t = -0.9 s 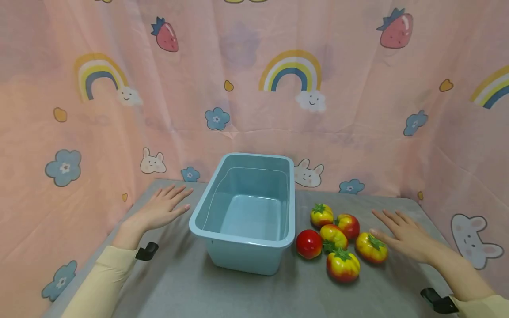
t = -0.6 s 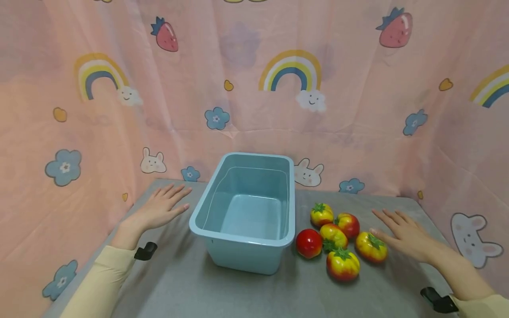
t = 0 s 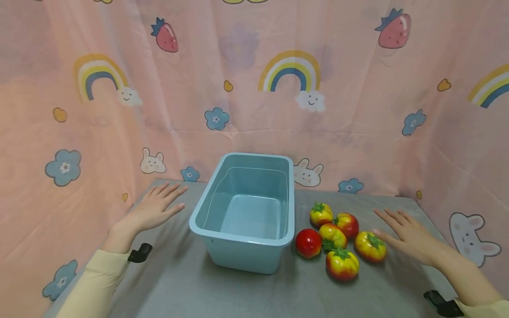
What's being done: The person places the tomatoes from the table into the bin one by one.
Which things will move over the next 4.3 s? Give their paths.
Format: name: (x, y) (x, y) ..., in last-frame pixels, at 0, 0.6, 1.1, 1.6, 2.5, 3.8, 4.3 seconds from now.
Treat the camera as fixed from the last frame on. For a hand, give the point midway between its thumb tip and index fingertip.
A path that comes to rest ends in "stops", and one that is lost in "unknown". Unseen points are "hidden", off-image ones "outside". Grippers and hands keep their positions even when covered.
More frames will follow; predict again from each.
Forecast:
left hand: (194, 196) (190, 199) (194, 206) (204, 214) stops
right hand: (379, 220) (376, 229) (369, 236) (363, 244) (354, 256) (347, 257) (347, 257)

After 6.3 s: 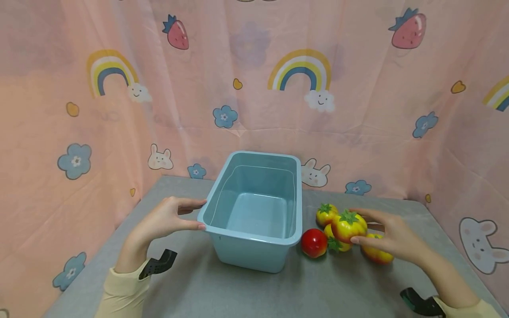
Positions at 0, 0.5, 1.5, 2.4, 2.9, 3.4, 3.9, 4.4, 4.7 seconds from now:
red and yellow tomato: (349, 227) (343, 216) (328, 197) (311, 183) (295, 178) (280, 176) (269, 177) (254, 234) (254, 234)
right hand: (355, 224) (349, 213) (335, 195) (318, 182) (304, 176) (290, 173) (279, 175) (276, 174) (285, 177)

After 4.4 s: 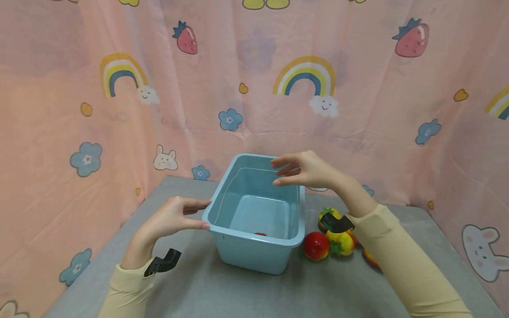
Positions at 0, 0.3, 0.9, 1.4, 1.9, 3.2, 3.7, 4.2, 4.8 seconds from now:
right hand: (280, 176) (289, 179) (309, 181) (324, 186) (338, 191) (374, 207) (383, 213) (391, 221) (394, 232)

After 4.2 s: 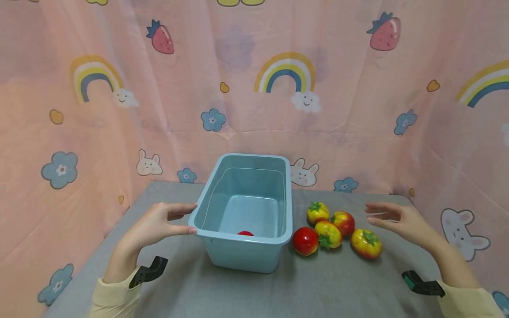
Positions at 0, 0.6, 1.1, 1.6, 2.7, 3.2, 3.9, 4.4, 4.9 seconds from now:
red and yellow tomato: (366, 244) (366, 244) (366, 244) (366, 244) (363, 244) (363, 244) (367, 241) (368, 237) (368, 233)
right hand: (373, 211) (378, 222) (378, 228) (373, 235) (368, 239) (369, 238) (372, 236) (373, 231) (373, 227)

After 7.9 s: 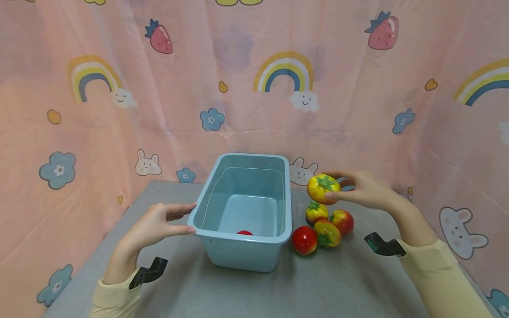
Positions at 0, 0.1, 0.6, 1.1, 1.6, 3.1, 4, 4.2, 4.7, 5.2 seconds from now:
red and yellow tomato: (324, 189) (321, 188) (307, 180) (287, 178) (273, 176) (242, 199) stops
right hand: (330, 185) (328, 184) (314, 177) (295, 174) (282, 173) (310, 181) (338, 192) (344, 196) (355, 203) (357, 207)

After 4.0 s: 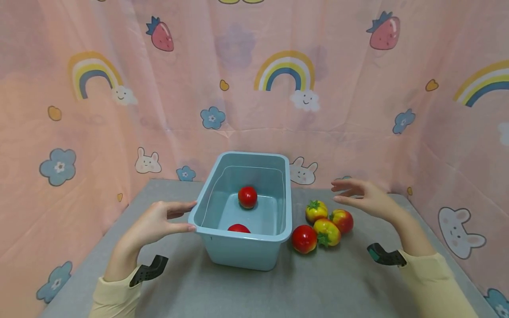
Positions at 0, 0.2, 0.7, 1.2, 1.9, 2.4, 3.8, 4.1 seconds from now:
right hand: (339, 192) (344, 195) (355, 202) (357, 207) (351, 212) (349, 214) (357, 211) (358, 209)

